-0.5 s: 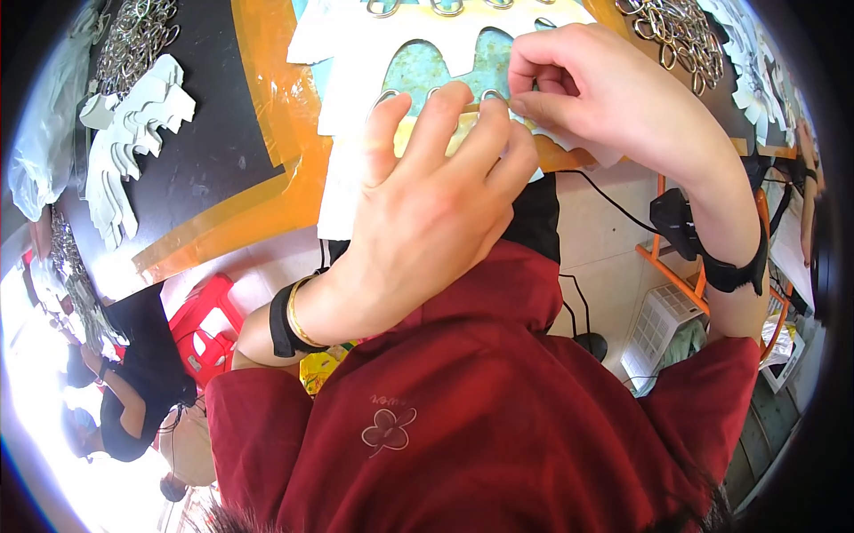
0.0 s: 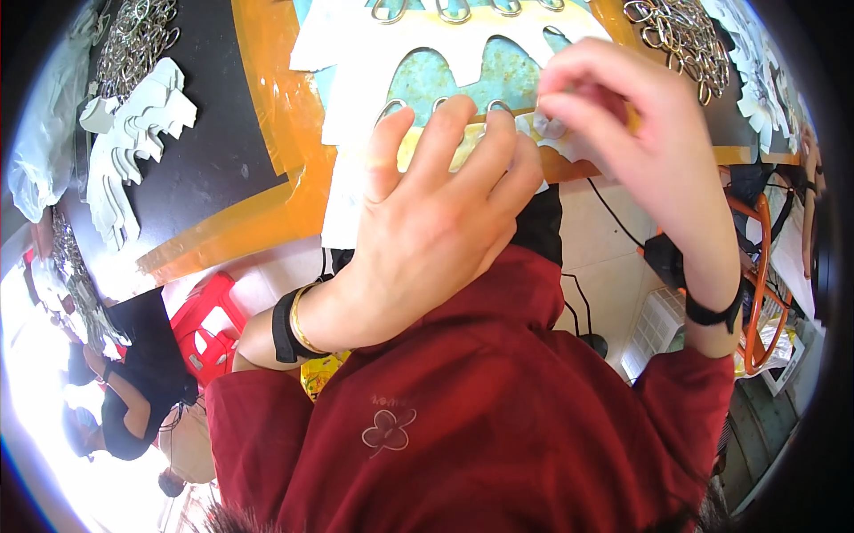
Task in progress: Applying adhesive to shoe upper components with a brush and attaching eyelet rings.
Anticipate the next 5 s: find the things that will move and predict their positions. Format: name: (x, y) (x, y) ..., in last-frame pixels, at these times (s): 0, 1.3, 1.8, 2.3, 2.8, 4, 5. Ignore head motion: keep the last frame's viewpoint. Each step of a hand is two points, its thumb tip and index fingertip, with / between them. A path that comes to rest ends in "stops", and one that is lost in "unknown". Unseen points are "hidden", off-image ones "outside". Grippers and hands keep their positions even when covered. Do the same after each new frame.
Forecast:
white scalloped shoe upper piece with metal eyelet rings: (470, 143) (485, 150) (512, 144) (502, 150) (471, 142) (483, 151) (442, 155)
left hand: (484, 187)/(518, 151) (457, 190)/(511, 156) (451, 183)/(501, 140) (460, 161)/(496, 135) (442, 126)/(474, 99) (439, 165)/(479, 135) (448, 188)/(485, 141)
right hand: (562, 108)/(557, 101) (573, 154)/(549, 123) (556, 173)/(538, 144) (555, 158)/(558, 140) (543, 157)/(536, 134) (523, 177)/(513, 142) (521, 184)/(516, 160)

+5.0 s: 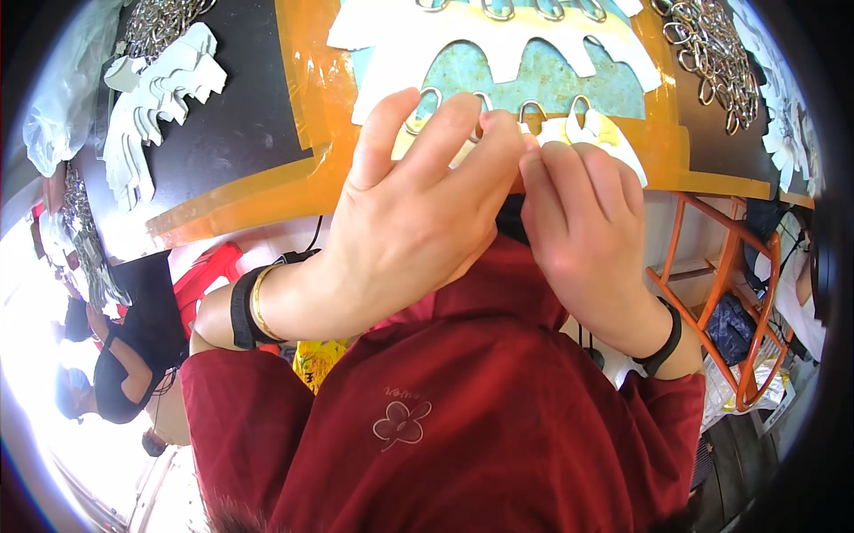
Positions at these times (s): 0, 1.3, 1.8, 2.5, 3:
white scalloped shoe upper piece with metal eyelet rings: (467, 151) (475, 148) (532, 167) (533, 164) (527, 158)
left hand: (470, 183)/(511, 141) (375, 123)/(354, 10) (499, 156)/(534, 123) (474, 142)/(525, 106) (474, 150)/(519, 104)
right hand: (541, 188)/(539, 163) (558, 147)/(573, 144) (551, 146)/(560, 135) (573, 164)/(563, 146) (557, 138)/(546, 126)

